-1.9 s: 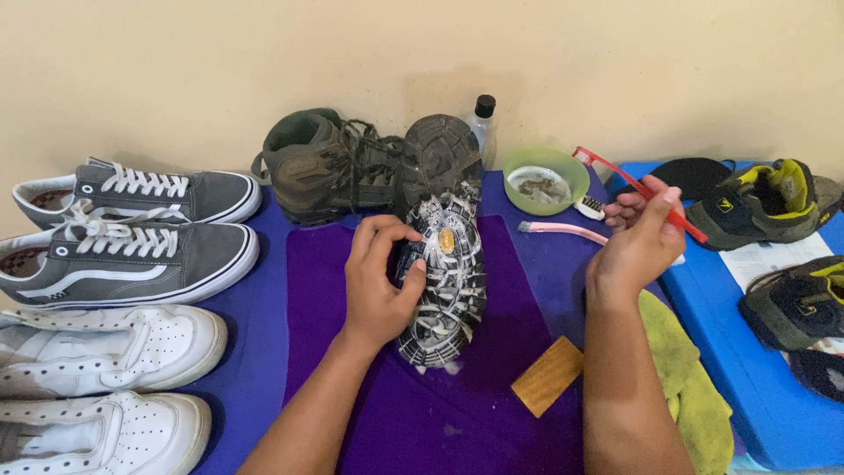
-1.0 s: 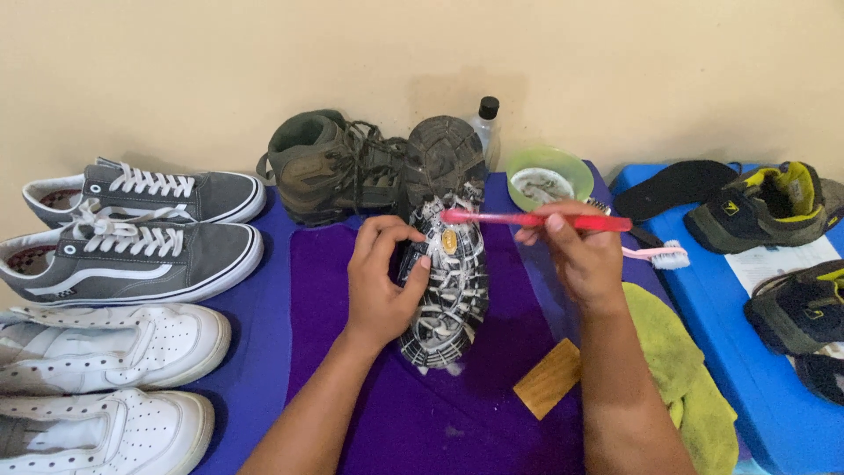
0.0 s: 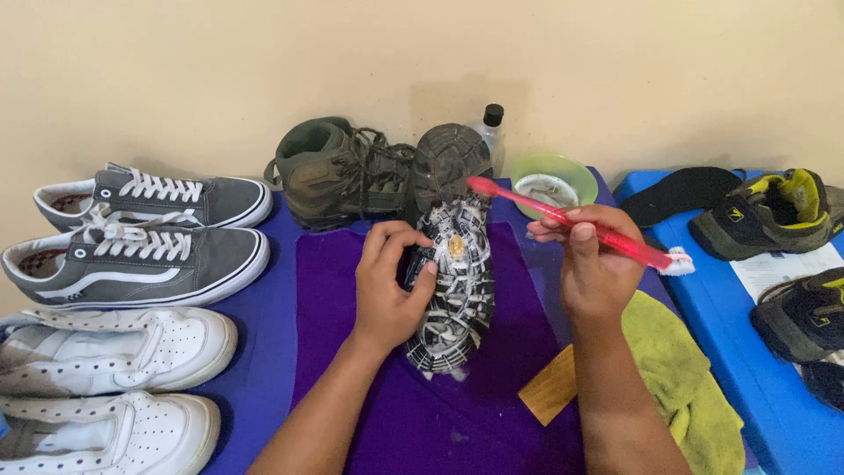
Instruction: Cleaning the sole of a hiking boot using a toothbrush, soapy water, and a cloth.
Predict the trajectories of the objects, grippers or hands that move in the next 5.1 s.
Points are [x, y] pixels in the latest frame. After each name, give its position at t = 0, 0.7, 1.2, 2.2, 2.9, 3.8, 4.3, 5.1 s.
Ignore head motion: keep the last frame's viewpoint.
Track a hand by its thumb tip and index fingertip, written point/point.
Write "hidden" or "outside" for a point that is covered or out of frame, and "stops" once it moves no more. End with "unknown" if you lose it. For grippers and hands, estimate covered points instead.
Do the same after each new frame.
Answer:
red toothbrush: [567, 220] [500, 235] [487, 243] [476, 239] [475, 210] [470, 267] [484, 245] [484, 248]
left hand: [429, 258]/[428, 245] [429, 258]/[429, 245] [429, 261]/[444, 251] [431, 259]/[446, 254] [431, 261]/[448, 257] [427, 261]/[443, 259] [431, 263]/[449, 261] [432, 259]/[449, 266]
right hand: [584, 223]/[569, 216] [503, 269]/[495, 252] [492, 291]/[489, 278] [477, 316]/[486, 244] [457, 270]/[488, 207] [469, 341]/[484, 266] [481, 302]/[502, 242] [483, 317]/[500, 251]

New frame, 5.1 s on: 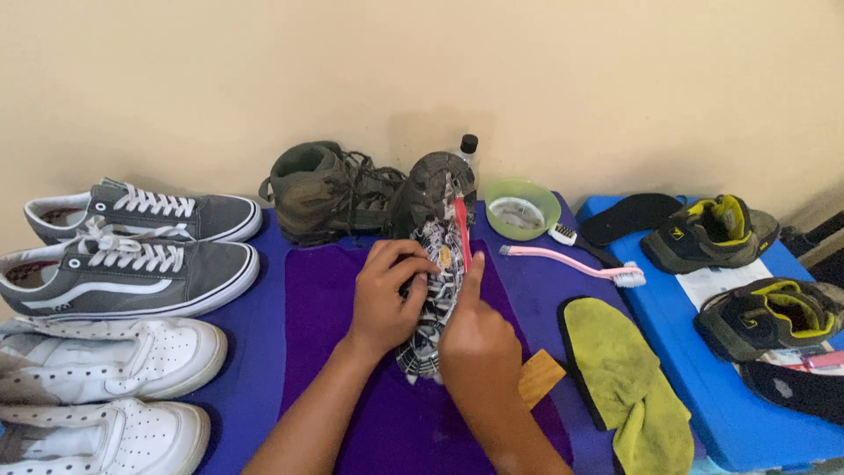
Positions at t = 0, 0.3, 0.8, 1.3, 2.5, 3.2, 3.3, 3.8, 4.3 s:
red toothbrush: [467, 257] [463, 257] [460, 266] [464, 259] [470, 249] [553, 237] [553, 224] [544, 219] [550, 224]
right hand: [467, 320]/[481, 260] [464, 320]/[477, 260] [462, 336]/[474, 269] [467, 319]/[479, 258] [468, 322]/[485, 244] [556, 255]/[566, 253] [556, 252]/[568, 236] [555, 229]/[553, 220] [553, 235]/[553, 228]

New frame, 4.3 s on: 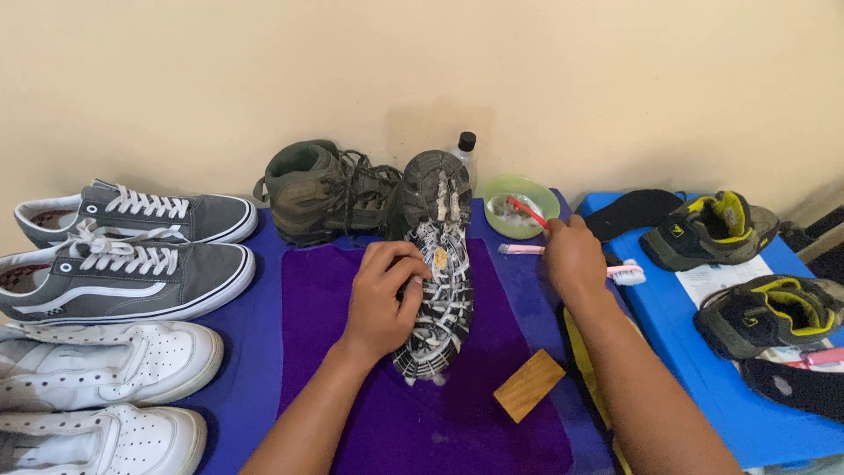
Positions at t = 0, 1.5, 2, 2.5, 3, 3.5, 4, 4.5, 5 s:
red toothbrush: [546, 224] [484, 237] [496, 236] [498, 202] [464, 184] [464, 188] [495, 214] [451, 280] [449, 270]
right hand: [549, 236]/[550, 228] [506, 265]/[496, 237] [515, 254]/[506, 237] [517, 202]/[516, 199] [459, 186]/[472, 164] [462, 191]/[475, 167] [533, 219]/[539, 225] [453, 322]/[458, 324] [453, 315]/[457, 323]

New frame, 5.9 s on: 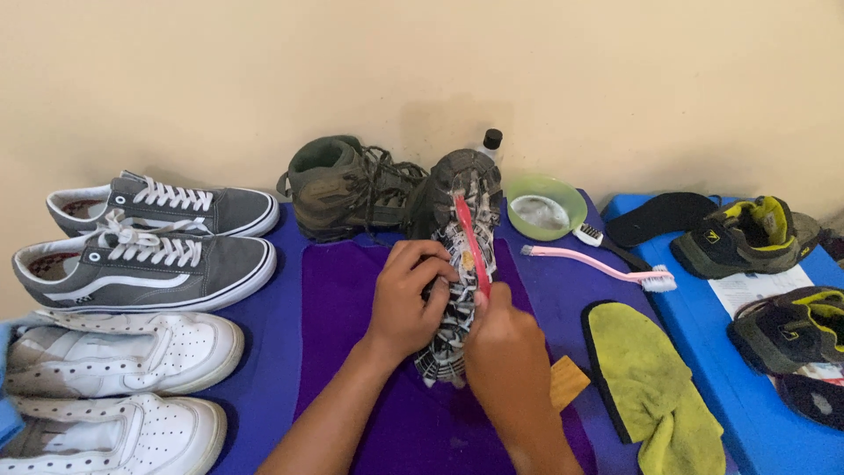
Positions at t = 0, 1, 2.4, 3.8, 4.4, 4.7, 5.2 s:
red toothbrush: [477, 257] [501, 233] [526, 184] [528, 166] [516, 257] [500, 230] [496, 228]
right hand: [479, 298]/[486, 314] [503, 262]/[513, 278] [547, 173]/[546, 188] [533, 150]/[551, 159] [518, 281]/[528, 292] [503, 256]/[511, 277] [499, 252]/[504, 267]

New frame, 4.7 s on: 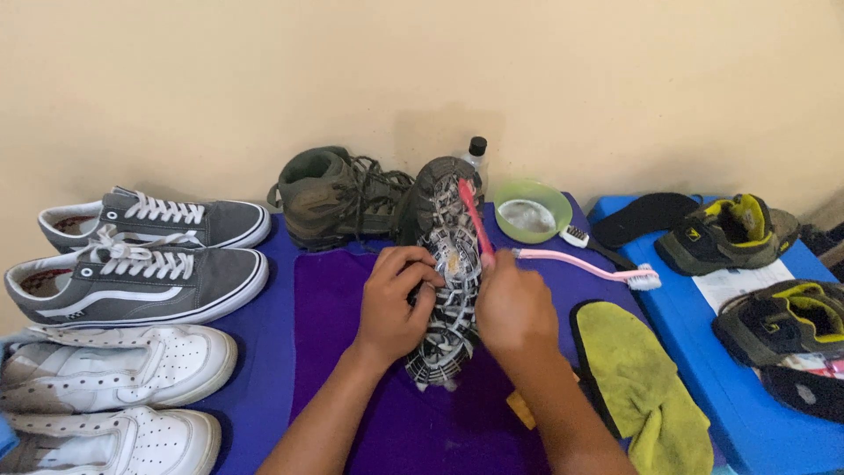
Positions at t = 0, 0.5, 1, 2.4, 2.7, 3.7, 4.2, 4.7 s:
red toothbrush: [481, 234] [477, 232] [458, 232] [524, 287] [535, 313] stops
yellow-green cleaning cloth: [641, 387] [641, 387] [641, 387] [641, 387] [643, 398] [532, 387] [443, 378] [460, 372]
left hand: [426, 275]/[439, 287] [430, 279]/[439, 282] [430, 279]/[439, 282] [426, 276]/[439, 286] [430, 279]/[440, 276] [425, 274]/[441, 261] [414, 270]/[427, 245] [420, 274]/[430, 252]
right hand: [487, 259]/[496, 280] [483, 255]/[490, 271] [462, 259]/[469, 265] [530, 286]/[541, 268] [603, 348]/[626, 332] unknown

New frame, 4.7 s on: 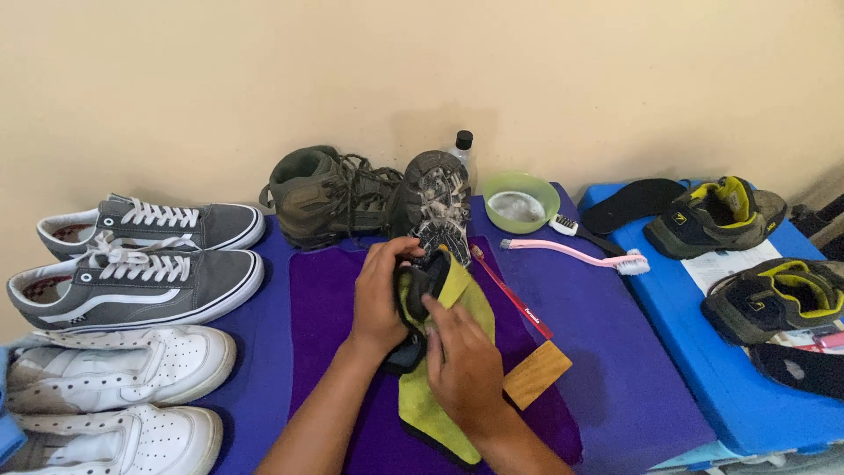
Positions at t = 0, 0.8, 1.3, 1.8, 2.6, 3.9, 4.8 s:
yellow-green cleaning cloth: [443, 356] [444, 334] [451, 334] [448, 335] [446, 329] [449, 325] [459, 320]
left hand: [407, 266]/[416, 245] [402, 282]/[389, 231] [412, 269]/[396, 219] [401, 276]/[388, 216] [405, 275]/[392, 216] [403, 275]/[398, 217] [411, 270]/[413, 252]
right hand: [430, 328]/[426, 294] [419, 292]/[406, 235] [443, 279]/[483, 226] [442, 274]/[456, 232] [441, 290]/[462, 226] [436, 292]/[442, 227] [426, 280]/[427, 239]

